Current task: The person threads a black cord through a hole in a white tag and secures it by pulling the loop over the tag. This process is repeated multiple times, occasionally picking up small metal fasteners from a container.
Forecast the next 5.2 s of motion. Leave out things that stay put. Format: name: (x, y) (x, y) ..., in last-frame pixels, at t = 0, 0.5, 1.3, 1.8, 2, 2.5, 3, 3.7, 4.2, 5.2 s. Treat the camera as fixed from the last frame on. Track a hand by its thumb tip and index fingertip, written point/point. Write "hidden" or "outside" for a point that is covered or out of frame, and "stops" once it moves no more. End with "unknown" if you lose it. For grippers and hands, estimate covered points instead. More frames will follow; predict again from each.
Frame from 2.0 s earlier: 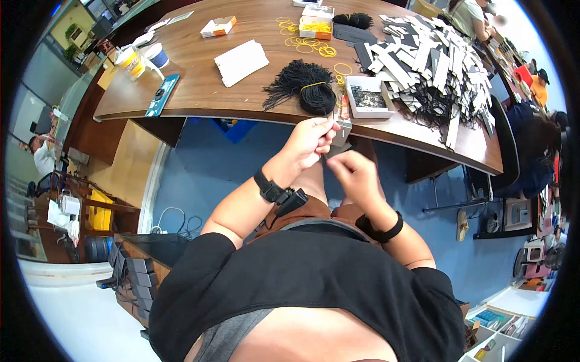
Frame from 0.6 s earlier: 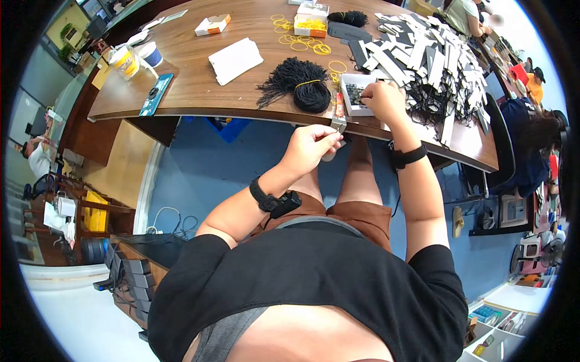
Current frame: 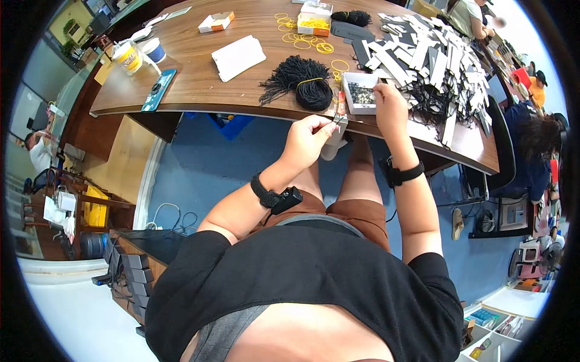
black cord loop: (333, 122) (337, 120) (334, 120) (335, 123) (336, 124) (337, 129) (337, 130) (342, 136) (343, 136) (312, 161)
small metal safety pin: (372, 90) (369, 90) (365, 86) (349, 124) (349, 125) (343, 129) (340, 129) hidden hidden hidden
left hand: (332, 128)/(334, 130) (336, 125)/(338, 127) (331, 126)/(333, 129) (337, 128)/(338, 126) (339, 130)/(339, 128) (337, 133)/(338, 132) (338, 136)/(339, 137) (341, 140)/(343, 144) (336, 140)/(336, 148) (331, 139)/(336, 144)
right hand: (377, 90)/(377, 83) (374, 95)/(374, 87) (370, 85)/(371, 82) (355, 123)/(352, 127) (354, 126)/(351, 130) (342, 137)/(344, 136) (345, 130)/(345, 127) (352, 136)/(352, 122) (352, 130)/(347, 118) (354, 156)/(353, 148)

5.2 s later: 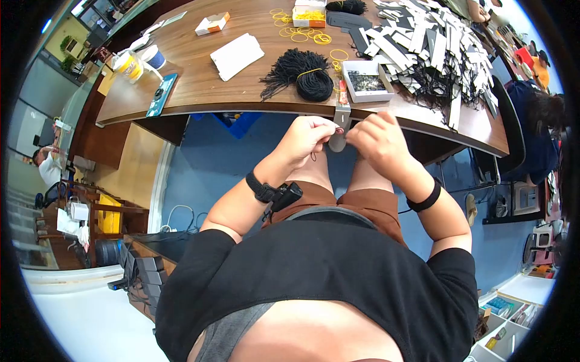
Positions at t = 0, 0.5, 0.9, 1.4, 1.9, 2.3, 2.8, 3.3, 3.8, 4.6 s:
black cord loop: (315, 152) (346, 133) (350, 136) (342, 142) (342, 143) (346, 135) (340, 136) (347, 132) (351, 129) (359, 134)
left hand: (334, 128)/(339, 133) (334, 132)/(332, 135) (347, 134)/(351, 137) (346, 148)/(347, 145) (348, 144)/(351, 142) (348, 139)/(350, 137) (346, 141)/(346, 139) (343, 130)/(344, 135) (345, 130)/(348, 131) (353, 135)/(355, 134)
right hand: (357, 144)/(356, 136) (364, 136)/(367, 133) (360, 149)/(358, 142) (354, 145)/(356, 141) (360, 134)/(357, 144) (356, 134)/(352, 144) (351, 136)/(347, 147) (349, 135)/(349, 131) (354, 135)/(357, 128) (373, 134)/(366, 136)

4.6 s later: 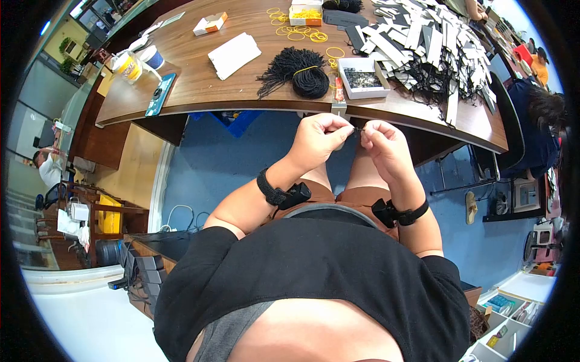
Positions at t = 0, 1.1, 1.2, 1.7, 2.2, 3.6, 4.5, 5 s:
black cord loop: (354, 129) (340, 136) (340, 132) (339, 145) (337, 124) (338, 124) (335, 125) (334, 121)
white paper tag: (338, 109) (338, 109) (338, 109) (338, 109) (338, 109) (328, 122) (327, 134) (335, 127)
left hand: (348, 131)/(351, 130) (336, 134)/(334, 136) (335, 134)/(332, 134) (334, 135)/(333, 136) (331, 122)/(328, 123) (332, 134)/(333, 136) (315, 139)/(316, 141) (319, 128)/(319, 131)
right hand: (369, 129)/(362, 131) (345, 136)/(348, 136) (349, 125)/(348, 126) (340, 138)/(340, 138) (344, 125)/(341, 132) (341, 123)/(344, 118) (358, 118)/(354, 121) (356, 118)/(342, 105)

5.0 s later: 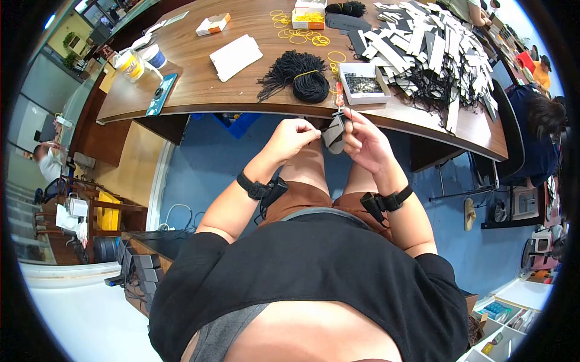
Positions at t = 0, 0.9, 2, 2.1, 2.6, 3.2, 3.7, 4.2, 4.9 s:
white paper tag: (333, 133) (324, 159) hidden hidden hidden hidden hidden hidden hidden
white paper tag: hidden hidden hidden hidden (333, 122) (337, 142) (338, 138) (330, 130) (335, 118)
left hand: (317, 133)/(318, 136) (333, 152)/(341, 146) (235, 69)/(231, 68) (235, 69)/(231, 69) (322, 127)/(324, 129) (330, 148)/(327, 150) (334, 148)/(331, 150) (327, 132)/(320, 131) (316, 100)/(326, 106)
right hand: (355, 124)/(342, 110) (340, 138)/(337, 136) (425, 72)/(441, 62) (413, 82)/(424, 67) (338, 126)/(334, 120) (339, 138)/(337, 143) (338, 135)/(342, 140) (319, 96)/(320, 92) (322, 154)/(325, 150)

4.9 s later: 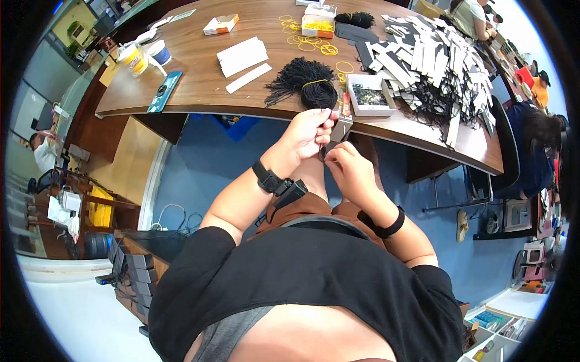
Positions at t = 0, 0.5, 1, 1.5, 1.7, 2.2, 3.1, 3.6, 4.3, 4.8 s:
black cord loop: (324, 145) (344, 149) (352, 143) (337, 153) (345, 131) (334, 119) (345, 125) (345, 134) (340, 140) (339, 141)
small metal safety pin: hidden hidden hidden hidden hidden hidden (355, 123) (347, 132) (349, 140) (351, 147)
left hand: (326, 109)/(335, 116) (353, 138)/(357, 150) (354, 149)/(360, 158) (349, 132)/(356, 135) (344, 131)/(347, 134) (333, 123)/(336, 125) (347, 127)/(349, 127) (343, 139)/(345, 139) (336, 144)/(339, 148) (332, 132)/(326, 145)
right hand: (329, 163)/(332, 159) (359, 124)/(352, 129) (363, 123)/(357, 125) (353, 130)/(348, 129) (371, 95)/(374, 94) (375, 86)/(373, 83) (360, 127)/(353, 113) (350, 134)/(349, 134) (346, 142)/(341, 131) (362, 158)/(359, 150)

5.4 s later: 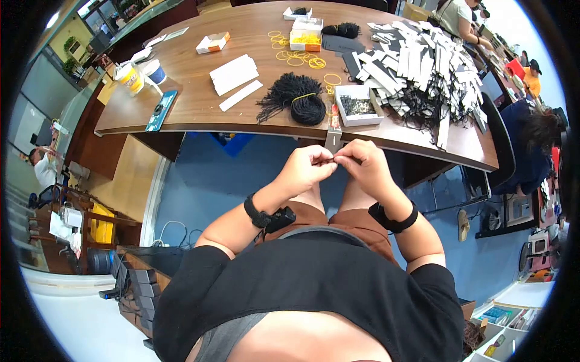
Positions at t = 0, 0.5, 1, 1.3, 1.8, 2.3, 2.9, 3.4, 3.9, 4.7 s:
left hand: (334, 167)/(334, 165) (326, 166)/(326, 162) (326, 158)/(327, 156) (326, 159)/(328, 156) (330, 159)/(332, 156) (334, 157)/(334, 154) (326, 151)/(329, 152) (327, 152)/(331, 152) (332, 157)/(332, 155) (328, 156)/(328, 158)
right hand: (339, 161)/(341, 158) (335, 160)/(333, 168) (332, 159)/(336, 154) (330, 158)/(332, 162) (338, 148)/(336, 163) (342, 149)/(341, 156) (336, 157)/(337, 151) (341, 154)/(343, 151) (354, 150)/(349, 150) (348, 154)/(348, 142)

